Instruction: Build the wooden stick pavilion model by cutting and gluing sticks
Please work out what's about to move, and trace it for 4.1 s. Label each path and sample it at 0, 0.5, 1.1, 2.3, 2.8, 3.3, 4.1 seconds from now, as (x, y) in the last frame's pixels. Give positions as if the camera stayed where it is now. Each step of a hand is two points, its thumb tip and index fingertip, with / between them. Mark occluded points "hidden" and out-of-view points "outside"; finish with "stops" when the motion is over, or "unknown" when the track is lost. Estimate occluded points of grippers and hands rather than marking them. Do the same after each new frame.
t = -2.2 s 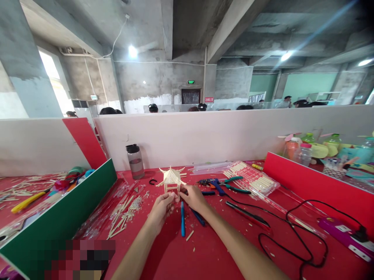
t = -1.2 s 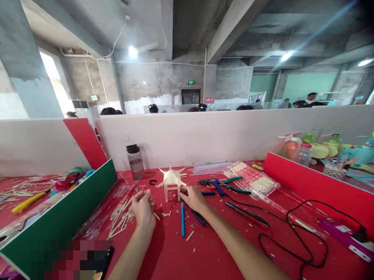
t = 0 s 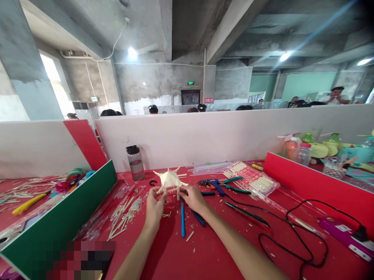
right hand: (178, 193)/(175, 192) (182, 187)/(179, 187) (185, 188)/(180, 185) (177, 194)/(175, 194) (177, 190)/(181, 177) (177, 187)/(178, 181) (178, 189)/(176, 181)

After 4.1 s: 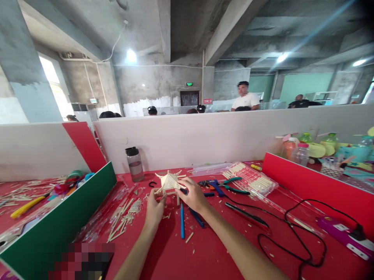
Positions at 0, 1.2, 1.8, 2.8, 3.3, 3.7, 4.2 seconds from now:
left hand: (167, 193)/(162, 192) (167, 193)/(162, 192) (167, 192)/(162, 192) (167, 192)/(163, 192) (165, 193)/(162, 187) (164, 196)/(159, 198) (168, 212)/(169, 211)

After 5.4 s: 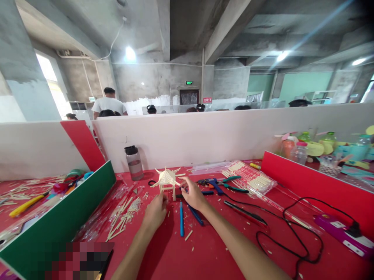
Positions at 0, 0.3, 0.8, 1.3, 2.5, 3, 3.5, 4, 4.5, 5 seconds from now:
short wooden stick piece: (164, 199) (166, 196) (168, 195) (171, 195) (174, 194) (172, 192) (171, 192) (171, 192) (171, 192) hidden
left hand: (164, 202)/(167, 203) (169, 195)/(169, 199) (174, 198)/(173, 192) (174, 196)/(172, 196) (176, 196)/(178, 199) (174, 192)/(175, 197) (174, 192)/(174, 199) (174, 191)/(173, 198) (174, 192)/(173, 198) (170, 191)/(167, 196)
right hand: (183, 189)/(179, 179) (183, 189)/(180, 182) (182, 190)/(179, 182) (179, 191)/(178, 192) (176, 191)/(176, 195) (177, 190)/(178, 180) (176, 190)/(174, 183) stops

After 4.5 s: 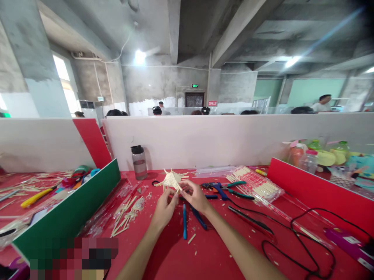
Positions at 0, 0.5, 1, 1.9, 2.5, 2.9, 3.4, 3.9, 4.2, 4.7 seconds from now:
large dark blue cutter: (196, 214) (196, 214) (196, 214) (196, 214) (196, 214) (196, 214) (196, 214) (196, 214) (196, 214) (203, 185)
short wooden stick piece: (176, 193) hidden hidden hidden hidden (175, 194) (182, 197) (178, 199) (175, 200) (171, 202)
left hand: (179, 193)/(177, 199) (175, 192)/(172, 197) (169, 191)/(170, 190) (167, 191)/(168, 190) (173, 190)/(171, 194) (178, 195)/(176, 199) (184, 197)/(183, 204) (176, 206)/(176, 214) (170, 207)/(171, 217) (167, 202)/(163, 212)
right hand: (180, 191)/(178, 184) (180, 190)/(178, 183) (180, 191)/(176, 182) (177, 191)/(173, 178) (180, 191)/(176, 178) (181, 191)/(178, 175) (190, 196)/(186, 186) (198, 195)/(197, 187) (196, 216)/(196, 196) (207, 194)/(206, 188)

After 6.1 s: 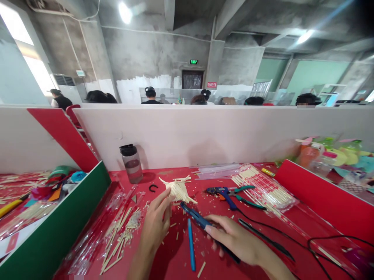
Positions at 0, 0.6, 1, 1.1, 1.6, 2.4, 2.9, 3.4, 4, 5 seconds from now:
right hand: (207, 226)/(203, 221) (208, 225)/(205, 225) (212, 233)/(207, 234) (210, 231)/(204, 232) (206, 227)/(201, 224) (205, 224)/(202, 228) (205, 223)/(206, 233) (203, 223)/(204, 230) (204, 224)/(210, 239) (203, 216)/(211, 236)

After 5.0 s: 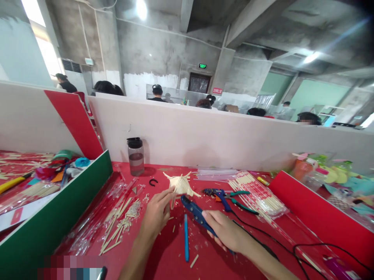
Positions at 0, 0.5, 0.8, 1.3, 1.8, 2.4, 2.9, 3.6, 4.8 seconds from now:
large dark blue cutter: (200, 217) (206, 226) (204, 223) (204, 230) stops
green-handled pliers: (237, 200) (237, 200) (237, 200) (237, 200) (246, 198) (226, 215) (207, 211) (201, 205) (200, 204)
left hand: (166, 202)/(178, 194) (167, 203)/(177, 193) (171, 202)/(177, 192) (174, 197)/(170, 192) (174, 200)/(168, 191) (173, 200)/(169, 190) (174, 201)/(171, 191) stops
right hand: (201, 211)/(207, 230) (209, 235)/(210, 219) (205, 230)/(209, 213) (236, 199)/(237, 186) (245, 201)/(246, 200) (222, 211)/(224, 223) (201, 207)/(203, 219) (201, 206)/(205, 217) (202, 204)/(203, 210)

